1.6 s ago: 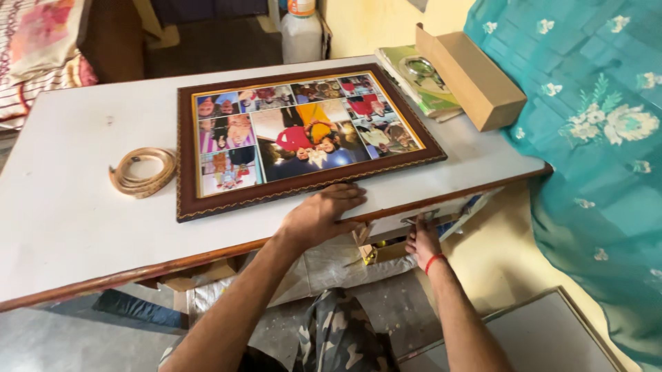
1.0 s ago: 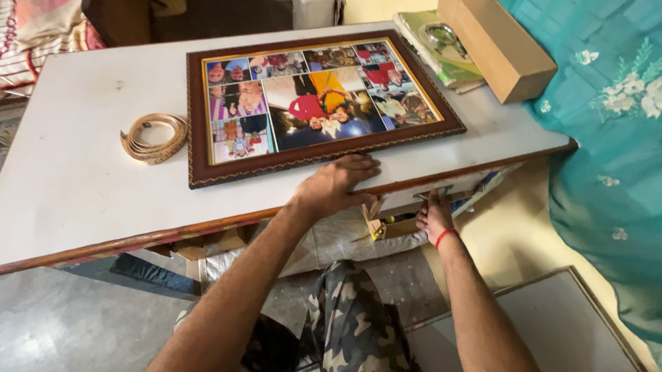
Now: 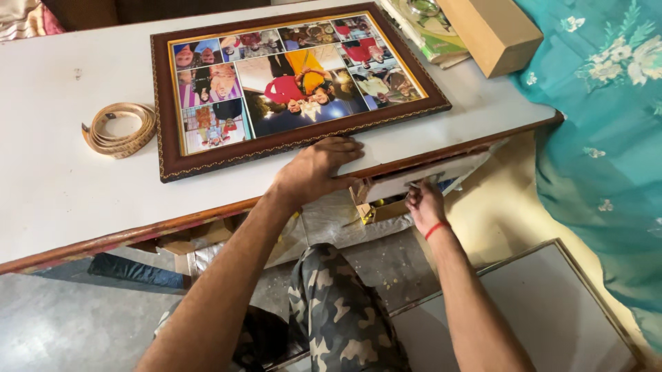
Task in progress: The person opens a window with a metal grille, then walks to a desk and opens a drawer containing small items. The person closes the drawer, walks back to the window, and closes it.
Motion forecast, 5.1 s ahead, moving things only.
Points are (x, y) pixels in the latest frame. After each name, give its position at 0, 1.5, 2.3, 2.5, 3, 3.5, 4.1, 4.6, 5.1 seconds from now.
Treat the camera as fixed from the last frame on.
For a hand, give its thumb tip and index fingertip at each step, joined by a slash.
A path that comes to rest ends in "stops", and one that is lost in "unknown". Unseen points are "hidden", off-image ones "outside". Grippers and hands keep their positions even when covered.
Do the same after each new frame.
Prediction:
wooden drawer with compartments: (422, 176) (449, 228) (448, 235) (448, 233) (443, 226) (450, 233) stops
right hand: (426, 180)/(420, 184) (482, 298)/(480, 305) (481, 313)/(473, 311) (480, 312)/(470, 309) (476, 311)/(469, 304) (482, 310)/(475, 304) stops

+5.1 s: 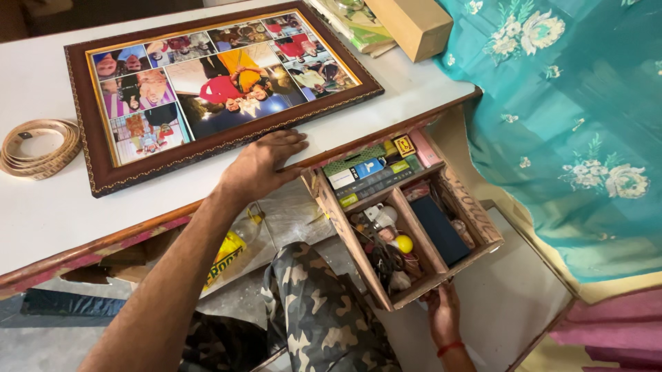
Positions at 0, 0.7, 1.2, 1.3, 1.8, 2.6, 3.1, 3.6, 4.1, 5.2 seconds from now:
wooden drawer with compartments: (401, 215) (401, 213) (402, 214) (403, 214) (399, 201) (369, 154) (354, 153) (305, 173) stops
left hand: (303, 173)/(305, 142) (302, 173)/(305, 142) (301, 173)/(305, 142) (301, 173)/(306, 141) (301, 173)/(304, 141) (300, 174)/(304, 141) (302, 174)/(304, 141) (305, 172)/(307, 141) (306, 173)/(307, 145) (291, 155)/(281, 164)
right hand: (443, 280)/(435, 275) (443, 284)/(437, 277) (435, 288)/(431, 276) (436, 289)/(431, 277) (434, 268)/(424, 271) (385, 194)/(376, 202) (364, 163)/(354, 175) (355, 176)/(354, 175) (306, 151)/(308, 136) (296, 127)/(310, 134)

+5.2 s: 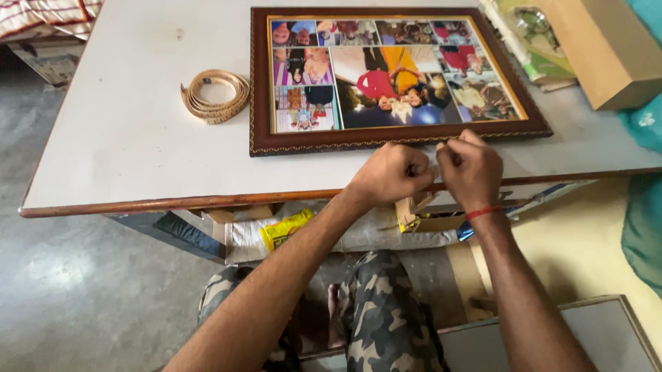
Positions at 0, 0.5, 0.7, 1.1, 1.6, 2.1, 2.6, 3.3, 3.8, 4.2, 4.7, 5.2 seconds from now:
left hand: (429, 174)/(413, 179) (428, 165)/(396, 174) (424, 166)/(394, 180) (431, 136)/(413, 153) outside outside outside unknown
right hand: (440, 146)/(451, 157) (453, 142)/(465, 168) (456, 143)/(466, 172) (452, 89)/(450, 127) outside outside outside outside outside outside outside outside

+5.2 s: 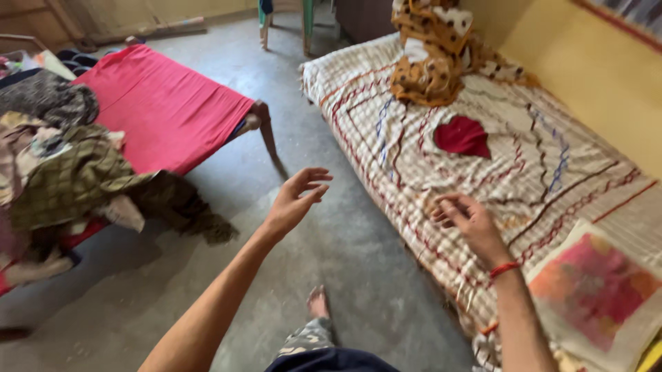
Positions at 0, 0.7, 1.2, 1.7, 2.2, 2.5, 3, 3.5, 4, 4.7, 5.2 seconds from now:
left hand: (325, 189)/(328, 173) (286, 73)/(286, 65) (283, 8)/(280, 5) outside outside outside outside outside outside outside outside
right hand: (445, 205)/(438, 203) (378, 68)/(372, 73) (358, 17)/(354, 23) outside outside outside outside outside outside outside outside

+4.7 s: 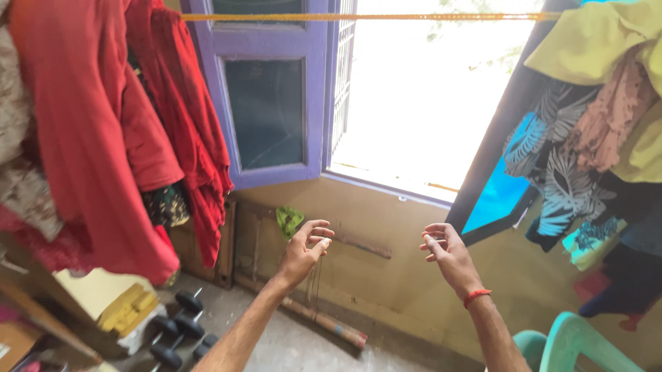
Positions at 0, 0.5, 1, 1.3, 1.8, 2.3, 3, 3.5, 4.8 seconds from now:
purple window shutter with blue glass: (502, 165) (539, 119) (539, 125) (531, 118) (522, 100) (493, 103) (487, 101) (501, 100) (542, 109)
left hand: (326, 241)/(329, 224) (347, 160)/(350, 148) (347, 155)/(350, 145) (355, 156)/(358, 146) (341, 141)/(344, 133) (303, 122)/(304, 114) (226, 108)/(212, 98) (301, 99)/(304, 93) (379, 117)/(383, 109)
right hand: (429, 237)/(427, 231) (457, 181)/(487, 172) (459, 185)/(481, 179) (452, 181)/(467, 166) (433, 164)/(432, 148) (431, 151)/(430, 147) (432, 152)/(431, 146) (426, 156)/(430, 146) (452, 202)/(458, 201)

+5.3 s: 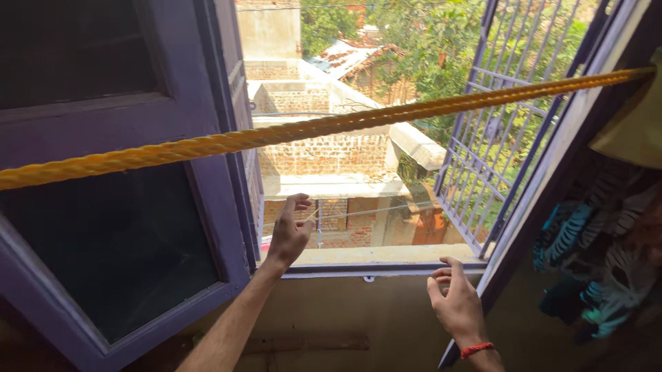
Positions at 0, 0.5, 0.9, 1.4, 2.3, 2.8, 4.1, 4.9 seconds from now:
purple metal window grille: (242, 114) (242, 114) (242, 114) (242, 114) (242, 114) (242, 114) (269, 142) (286, 138)
purple metal window grille: (502, 119) (502, 119) (502, 119) (502, 119) (502, 119) (502, 119) (486, 155) (476, 150)
left hand: (311, 219)/(307, 199) (286, 227)/(274, 194) (269, 252)/(255, 219) (294, 263)/(284, 231) (299, 217)/(299, 197) (287, 177)/(280, 163) (256, 173)/(249, 163) (268, 167)/(262, 164)
right hand: (430, 280)/(442, 259) (396, 208)/(400, 190) (386, 233)/(391, 211) (384, 238)/(391, 216) (349, 213)/(357, 192) (375, 176)/(385, 156) (486, 181)/(501, 161) (464, 179)/(481, 160)

